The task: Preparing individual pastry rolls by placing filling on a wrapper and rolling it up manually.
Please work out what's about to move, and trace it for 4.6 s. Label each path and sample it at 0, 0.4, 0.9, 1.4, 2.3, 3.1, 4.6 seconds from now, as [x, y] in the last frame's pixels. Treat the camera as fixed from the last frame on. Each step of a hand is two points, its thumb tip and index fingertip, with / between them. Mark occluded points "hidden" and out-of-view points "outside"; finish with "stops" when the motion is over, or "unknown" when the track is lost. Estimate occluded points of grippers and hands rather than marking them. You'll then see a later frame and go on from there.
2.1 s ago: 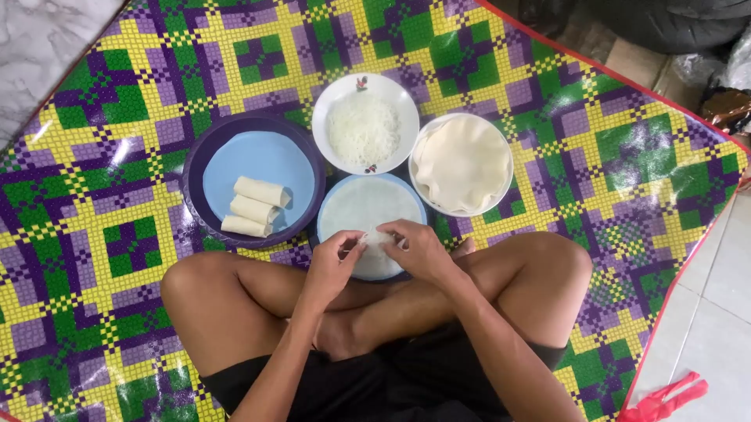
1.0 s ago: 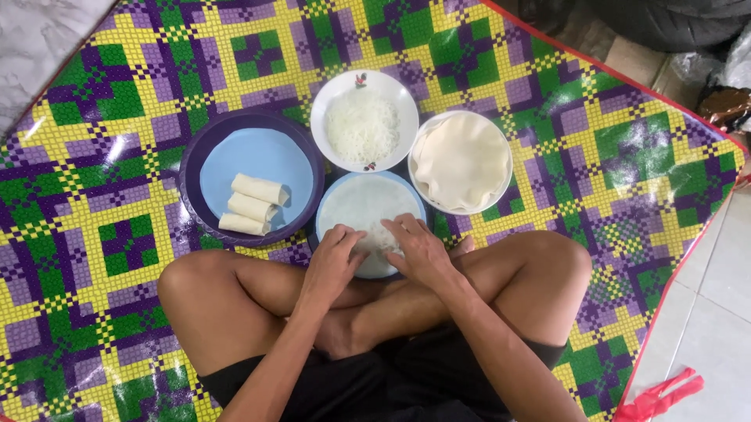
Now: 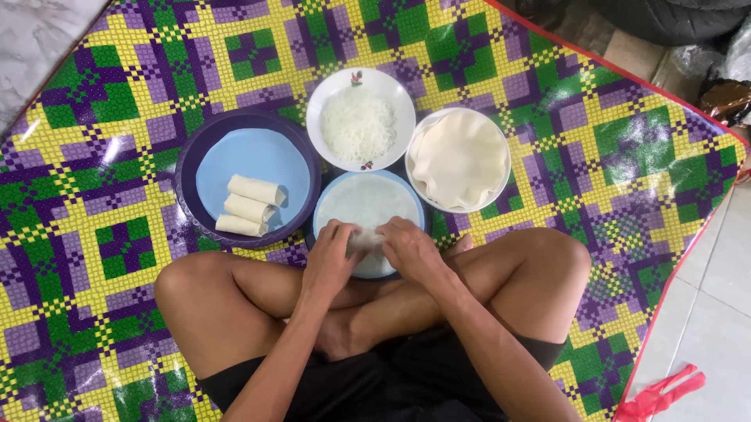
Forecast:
small clump of white shredded filling: [368, 239] [374, 236] [373, 239] [372, 238] [375, 236] [372, 242] [368, 223]
left hand: [368, 246]/[359, 234] [368, 240]/[369, 236] [354, 245]/[356, 234] [363, 250]/[359, 227] [364, 242]/[359, 231] [360, 230]/[359, 236] [345, 150]/[349, 146]
right hand: [388, 244]/[378, 234] [385, 239]/[377, 232] [390, 242]/[385, 218] [383, 250]/[375, 224] [399, 234]/[387, 221] [390, 226]/[390, 236] [382, 136]/[378, 139]

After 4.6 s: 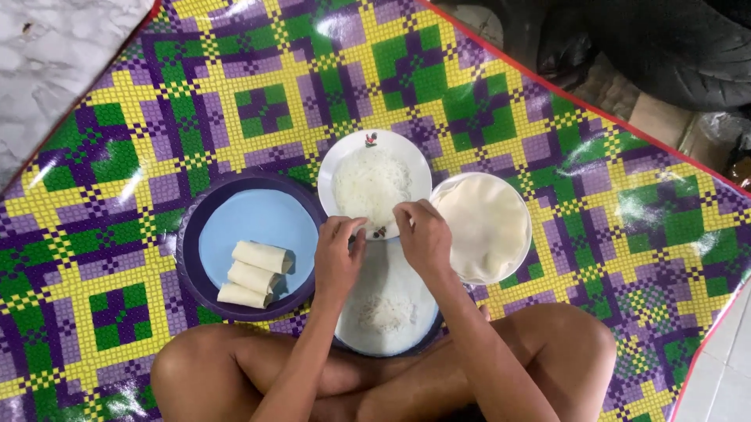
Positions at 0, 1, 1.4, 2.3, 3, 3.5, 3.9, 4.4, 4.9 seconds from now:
small clump of white shredded filling: [385, 314] [378, 307] [386, 305] [395, 309] [395, 309] [395, 309] [395, 309] [395, 302] [390, 302]
left hand: [361, 229]/[366, 225] [359, 297]/[365, 284] [371, 299]/[374, 287] [368, 226]/[374, 213] [397, 271]/[398, 232] [422, 308]/[421, 302] [397, 310]/[399, 306] [396, 326]/[393, 300] [384, 326]/[387, 307]
right hand: [400, 211]/[396, 213] [399, 308]/[394, 312] [405, 296]/[406, 300] [407, 207]/[403, 207] [430, 249]/[422, 245] [438, 289]/[429, 293] [419, 305]/[413, 298] [412, 325]/[403, 296] [404, 327]/[396, 307]

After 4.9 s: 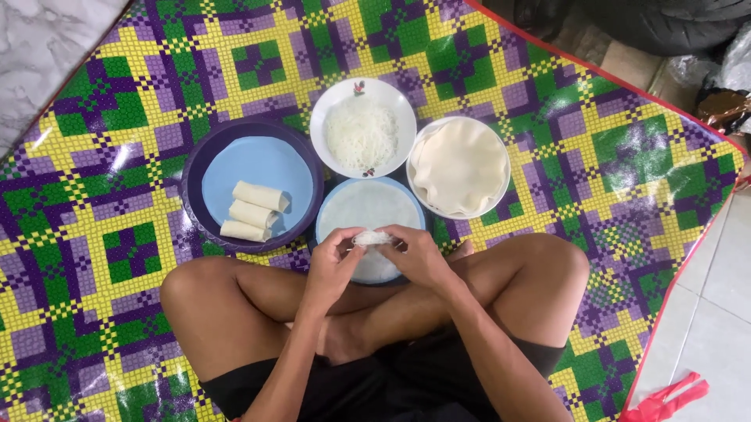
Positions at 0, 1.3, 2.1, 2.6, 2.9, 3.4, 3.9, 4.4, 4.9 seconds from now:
small clump of white shredded filling: [372, 238] [357, 242] [370, 242] stops
left hand: [363, 248]/[366, 233] [329, 234]/[332, 222] [366, 254]/[362, 235] [370, 251]/[364, 231] [364, 248]/[362, 237] [365, 248]/[361, 237] [366, 254]/[358, 237] stops
right hand: [381, 250]/[374, 234] [374, 236]/[363, 230] [381, 255]/[376, 238] [385, 248]/[377, 229] [389, 250]/[384, 234] [389, 250]/[384, 233] [388, 249]/[382, 235] [390, 256]/[381, 236] [394, 252]/[388, 239]

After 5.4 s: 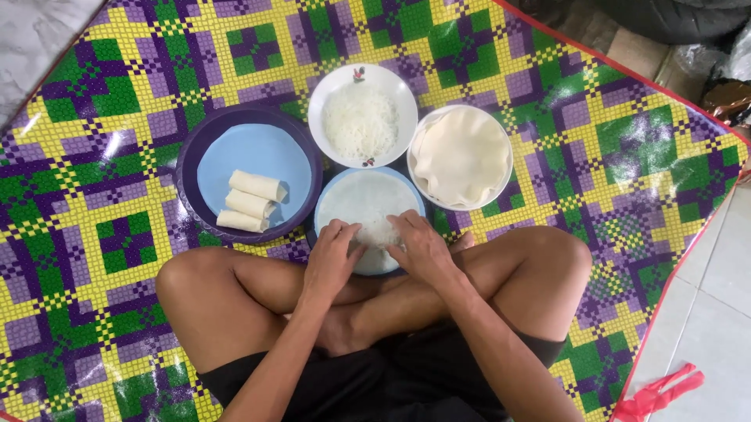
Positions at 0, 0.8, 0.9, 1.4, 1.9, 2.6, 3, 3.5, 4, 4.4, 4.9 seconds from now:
left hand: [367, 246]/[360, 230] [362, 249]/[355, 223] [364, 248]/[354, 221] [366, 252]/[365, 234] [366, 242]/[364, 231] [365, 232]/[362, 237] [359, 226]/[359, 234] [354, 190]/[355, 197] [351, 164]/[356, 159] [346, 165]/[353, 160] [358, 193]/[368, 180]
right hand: [391, 245]/[389, 222] [382, 248]/[377, 233] [384, 247]/[376, 234] [384, 245]/[376, 217] [381, 241]/[372, 230] [387, 239]/[377, 234] [396, 222]/[393, 225] [389, 196]/[383, 206] [376, 154]/[379, 147] [383, 150]/[378, 151] [393, 192]/[387, 191]

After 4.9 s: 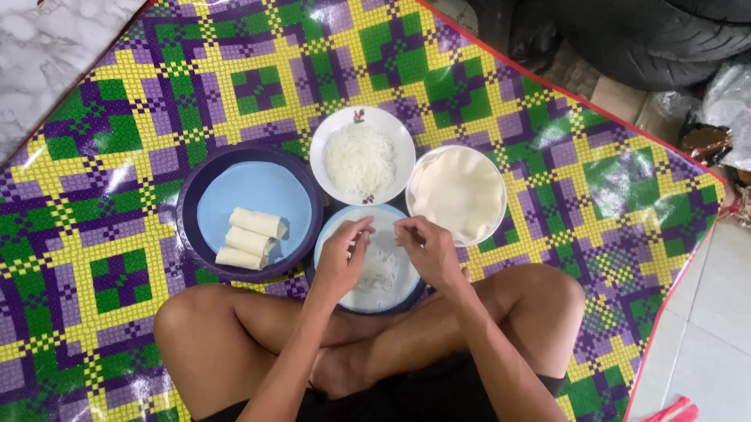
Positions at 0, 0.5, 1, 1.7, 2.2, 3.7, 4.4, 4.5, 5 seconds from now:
left hand: [366, 233]/[375, 219] [358, 264]/[361, 253] [374, 270]/[371, 264] [368, 276]/[364, 259] [366, 279]/[366, 263] [376, 280]/[369, 265] [370, 265]/[370, 268] [368, 260]/[368, 264] [346, 197]/[346, 192]
right hand: [399, 231]/[394, 230] [387, 271]/[377, 266] [389, 270]/[386, 265] [389, 276]/[387, 254] [387, 279]/[381, 256] [395, 276]/[387, 259] [404, 252]/[401, 261] [395, 258]/[397, 262] [367, 202]/[369, 190]

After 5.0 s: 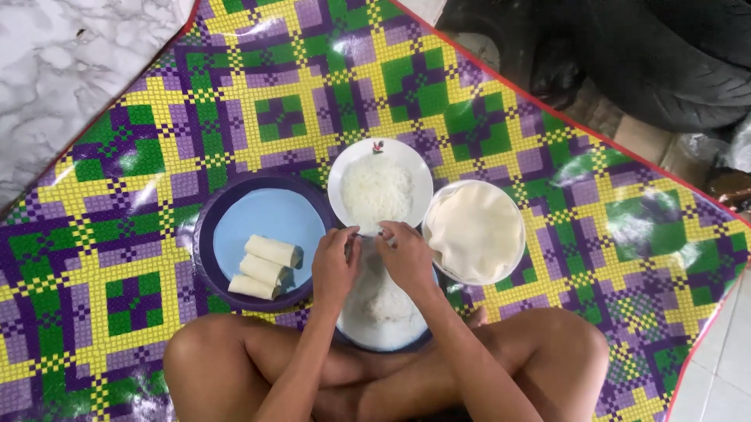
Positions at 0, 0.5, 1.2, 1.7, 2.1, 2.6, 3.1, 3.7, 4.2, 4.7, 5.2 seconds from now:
left hand: [357, 236]/[357, 229] [353, 223]/[356, 217] [407, 283]/[398, 245] [413, 328]/[418, 321] [417, 357]/[416, 350] [432, 370]/[432, 360] [415, 345]/[422, 342] [387, 326]/[389, 328] [382, 322]/[382, 313] [389, 325]/[389, 299] [391, 326]/[384, 298]
right hand: [379, 239]/[381, 227] [384, 215]/[382, 215] [418, 274]/[416, 274] [425, 317]/[422, 320] [427, 338]/[426, 339] [454, 357]/[445, 344] [431, 339]/[413, 325] [416, 325]/[412, 323] [416, 314]/[412, 313] [407, 329]/[402, 299] [411, 327]/[406, 296]

